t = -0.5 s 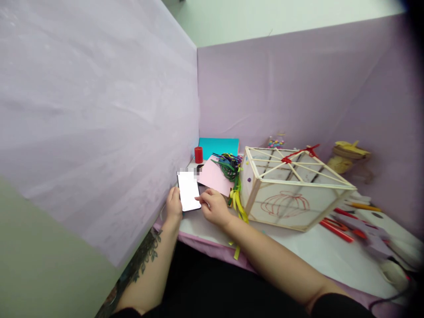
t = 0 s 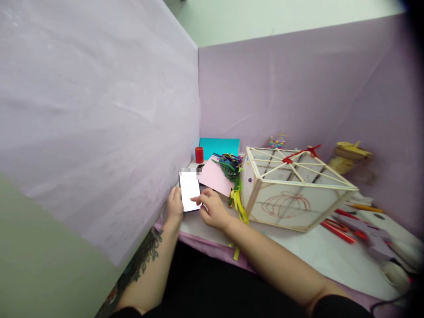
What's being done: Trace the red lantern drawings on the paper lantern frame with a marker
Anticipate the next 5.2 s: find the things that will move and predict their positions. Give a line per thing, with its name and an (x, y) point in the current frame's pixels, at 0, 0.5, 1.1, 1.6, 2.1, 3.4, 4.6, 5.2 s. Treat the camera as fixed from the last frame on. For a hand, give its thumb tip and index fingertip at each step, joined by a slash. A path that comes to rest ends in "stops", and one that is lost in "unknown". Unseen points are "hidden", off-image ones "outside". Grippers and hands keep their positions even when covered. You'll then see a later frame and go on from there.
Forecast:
right hand: (203, 208)/(192, 202) (207, 203)/(200, 203) (207, 203)/(200, 204) (207, 203)/(200, 203) (208, 203)/(199, 201) (203, 210)/(190, 200) (207, 194)/(208, 194) (206, 194)/(200, 178)

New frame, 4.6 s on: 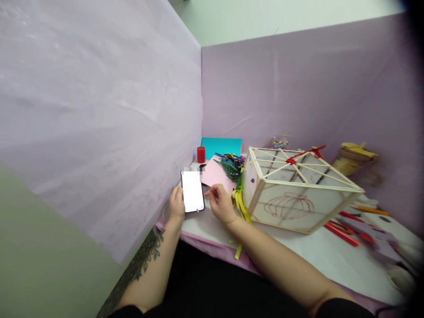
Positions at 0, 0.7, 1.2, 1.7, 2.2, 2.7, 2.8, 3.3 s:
right hand: (210, 193)/(210, 194) (208, 193)/(203, 178) (207, 194)/(202, 178) (214, 191)/(210, 177) (214, 192)/(208, 179) (210, 198)/(200, 184) (208, 201)/(195, 185) (212, 185)/(211, 179)

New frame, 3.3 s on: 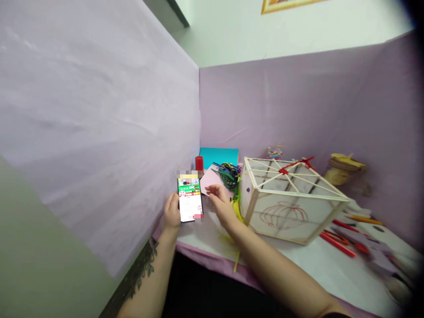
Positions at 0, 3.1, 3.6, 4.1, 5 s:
left hand: (178, 193)/(182, 201) (254, 237)/(256, 231) (248, 234)/(249, 227) (242, 212)/(238, 209) (220, 201)/(217, 200)

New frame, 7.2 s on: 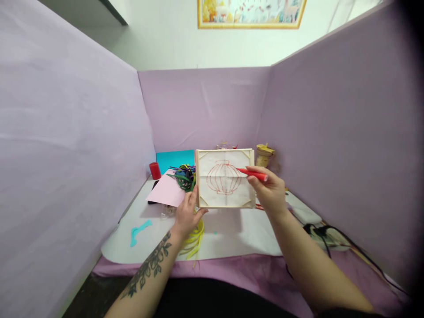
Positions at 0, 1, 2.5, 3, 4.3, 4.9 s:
red marker: (254, 174) (239, 174) (242, 180) (241, 183) (241, 187) (240, 191)
right hand: (248, 177)/(248, 170) (236, 176)/(235, 171) (240, 181)/(238, 178) (239, 184)/(236, 181) (238, 190)/(235, 186) (237, 192)/(234, 190)

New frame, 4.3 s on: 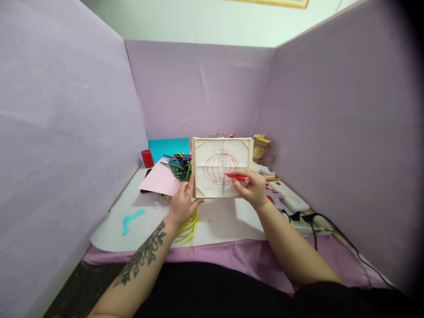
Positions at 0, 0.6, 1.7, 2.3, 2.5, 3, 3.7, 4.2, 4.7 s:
red marker: (238, 177) (237, 180) (238, 182) (238, 175) (238, 176) (243, 173) (238, 173) (242, 175) (242, 193)
right hand: (235, 179)/(232, 175) (233, 182)/(230, 179) (235, 184)/(231, 181) (235, 179)/(232, 173) (235, 179)/(233, 173) (239, 174)/(237, 170) (235, 177)/(232, 172) (237, 177)/(235, 174) (237, 193)/(236, 189)

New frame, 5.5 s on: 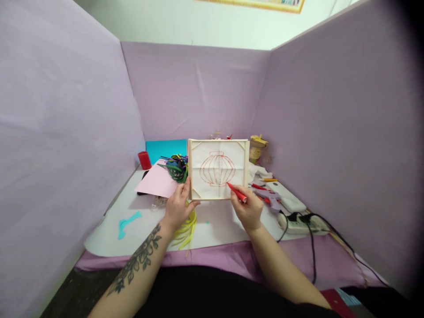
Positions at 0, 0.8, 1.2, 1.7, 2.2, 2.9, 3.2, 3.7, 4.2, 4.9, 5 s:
red marker: (238, 193) (239, 193) (236, 192) (241, 195) (221, 196) (223, 196) (227, 196) (266, 192) (257, 195) (273, 187) (274, 184)
right hand: (234, 193)/(233, 187) (235, 193)/(234, 186) (233, 193)/(232, 188) (235, 195)/(236, 190) (215, 195)/(215, 192) (219, 196)/(218, 192) (222, 195)/(222, 193) (257, 191)/(260, 184) (238, 203)/(252, 187) (281, 180)/(271, 184) (284, 185)/(277, 185)

